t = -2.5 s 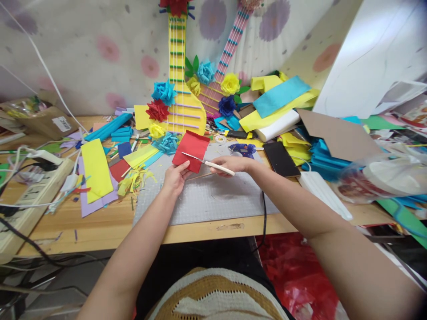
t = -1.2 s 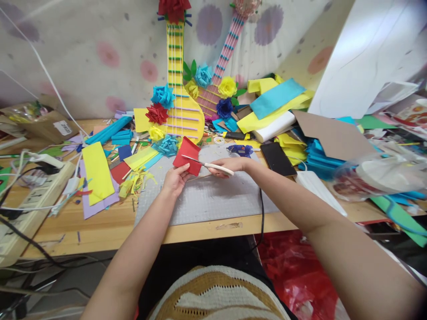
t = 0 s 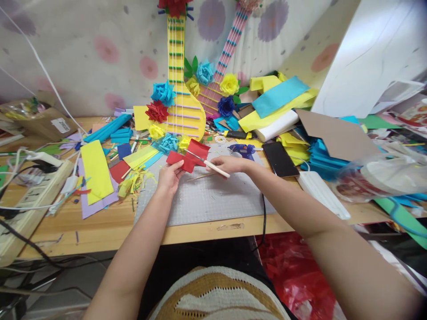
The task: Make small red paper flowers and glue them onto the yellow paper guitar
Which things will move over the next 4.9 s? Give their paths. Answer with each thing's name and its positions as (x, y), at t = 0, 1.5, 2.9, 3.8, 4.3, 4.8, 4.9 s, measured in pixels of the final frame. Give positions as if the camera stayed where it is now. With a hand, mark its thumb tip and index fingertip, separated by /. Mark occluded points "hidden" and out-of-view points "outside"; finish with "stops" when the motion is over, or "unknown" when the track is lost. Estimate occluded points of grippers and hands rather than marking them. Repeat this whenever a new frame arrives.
white-handled scissors: (209, 164) (222, 157) (222, 157) (222, 157) (222, 157) (222, 157) (217, 159)
folded red paper: (181, 162) (178, 165) (197, 166) (197, 165) (196, 164) (194, 164) (191, 162)
left hand: (184, 162)/(181, 158) (181, 165)/(177, 161) (197, 171)/(193, 162) (196, 164)/(194, 164) (196, 163)/(193, 162) (195, 165)/(189, 161) (191, 163)/(186, 160)
right hand: (206, 171)/(215, 172) (204, 150)/(199, 137) (196, 171)/(201, 154) (197, 169)/(202, 152) (197, 168)/(201, 154) (203, 162)/(207, 153) (210, 161)/(215, 154)

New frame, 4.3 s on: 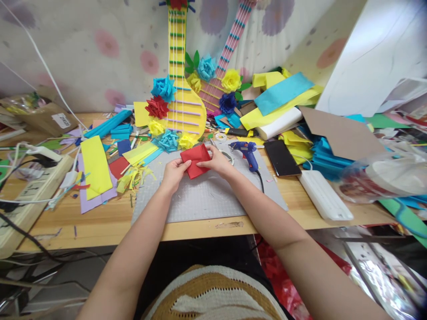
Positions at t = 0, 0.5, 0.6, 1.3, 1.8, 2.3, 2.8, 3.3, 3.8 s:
white-handled scissors: (223, 155) (223, 155) (217, 155) (219, 155) (208, 164) (200, 164) (201, 163) (204, 162) (204, 162)
folded red paper: (195, 161) (193, 161) (191, 158) (176, 151) stops
left hand: (195, 160)/(192, 159) (194, 162)/(189, 158) (190, 160)/(185, 157) (175, 155)/(174, 150) stops
right hand: (196, 165)/(201, 151) (202, 159)/(207, 150) (210, 158)/(215, 152) (217, 163)/(221, 159) (205, 173)/(215, 175) (198, 171)/(209, 175) (198, 169)/(208, 175) (200, 169)/(211, 171) (202, 171)/(212, 172)

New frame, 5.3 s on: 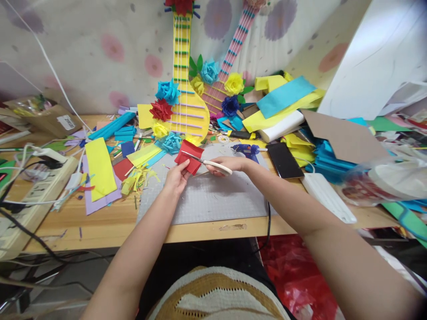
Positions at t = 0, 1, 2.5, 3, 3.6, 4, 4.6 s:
white-handled scissors: (209, 164) (206, 165) (219, 162) stops
folded red paper: (189, 157) (190, 160) (178, 160) (189, 162) stops
left hand: (188, 161)/(187, 158) (190, 163)/(190, 158) (181, 156)/(177, 155) (193, 162)/(189, 159) (193, 166)/(190, 162) (193, 165)/(191, 162) (179, 155)/(189, 158)
right hand: (204, 170)/(212, 172) (198, 170)/(211, 173) (203, 151)/(200, 149) (199, 165)/(199, 156) (200, 167)/(203, 156) stops

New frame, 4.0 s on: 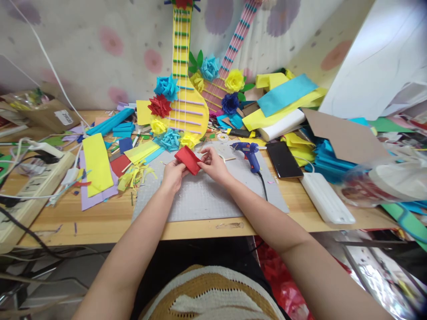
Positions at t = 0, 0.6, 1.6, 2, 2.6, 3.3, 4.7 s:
folded red paper: (188, 160) (189, 159) (194, 162) (199, 168) (200, 167) (193, 162) (182, 156)
left hand: (190, 162)/(188, 159) (177, 152)/(186, 155) (194, 158)/(192, 157) (198, 162)/(196, 161) (200, 161)/(198, 159) (195, 159)/(193, 157) (184, 156)/(180, 152)
right hand: (198, 164)/(201, 154) (199, 162)/(202, 154) (196, 161)/(201, 158) (194, 158)/(198, 159) (197, 153)/(199, 157) (196, 166)/(198, 161) (210, 174)/(215, 161)

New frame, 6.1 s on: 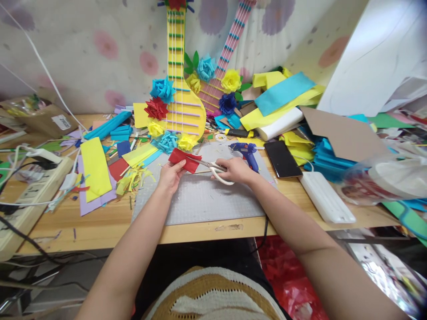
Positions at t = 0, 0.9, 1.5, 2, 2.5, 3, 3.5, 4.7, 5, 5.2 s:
white-handled scissors: (212, 168) (210, 169) (210, 168) (210, 168) (209, 167) (213, 164) (219, 152) stops
folded red paper: (185, 161) (190, 163) (190, 163) (193, 165) (192, 165) (173, 160) (192, 163) (213, 161) (204, 172) (205, 167)
thin red paper strip: hidden hidden hidden hidden hidden (203, 161) hidden (200, 159) (173, 164) (159, 163)
left hand: (187, 160)/(182, 157) (192, 162)/(187, 159) (193, 163)/(189, 159) (196, 165)/(193, 161) (195, 164)/(190, 160) (176, 158)/(170, 156) (197, 164)/(192, 159) (195, 164)/(191, 160) (168, 171)/(160, 164) (157, 171)/(148, 166)
right hand: (211, 176)/(219, 172) (206, 175)/(214, 171) (206, 175)/(213, 170) (203, 174)/(211, 169) (205, 173)/(209, 168) (218, 171)/(221, 168) (210, 169)/(209, 163) (214, 167)/(218, 160) (208, 179)/(208, 168) (208, 173)/(209, 163)

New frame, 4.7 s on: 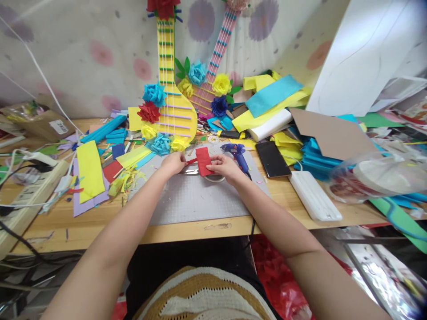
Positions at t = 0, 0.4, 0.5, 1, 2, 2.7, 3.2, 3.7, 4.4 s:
folded red paper: (204, 162) (195, 173) (195, 168) (197, 156) (194, 166) (193, 168) (192, 168) (192, 169) (169, 160)
thin red paper strip: (191, 161) (165, 166) (152, 165) (138, 166) (135, 168) stops
left hand: (188, 165)/(183, 162) (161, 172)/(153, 166) (150, 173)/(142, 168) (134, 172)/(123, 166) (190, 162)/(192, 168) (191, 170)/(192, 167) (188, 172)/(180, 160) (192, 170)/(180, 163) (168, 161)/(157, 157)
right hand: (204, 168)/(209, 161) (198, 179)/(199, 169) (198, 174)/(200, 164) (200, 161)/(203, 152) (198, 171)/(200, 163) (197, 174)/(198, 165) (196, 173)/(198, 166) (196, 173)/(198, 166) (205, 160)/(202, 154)

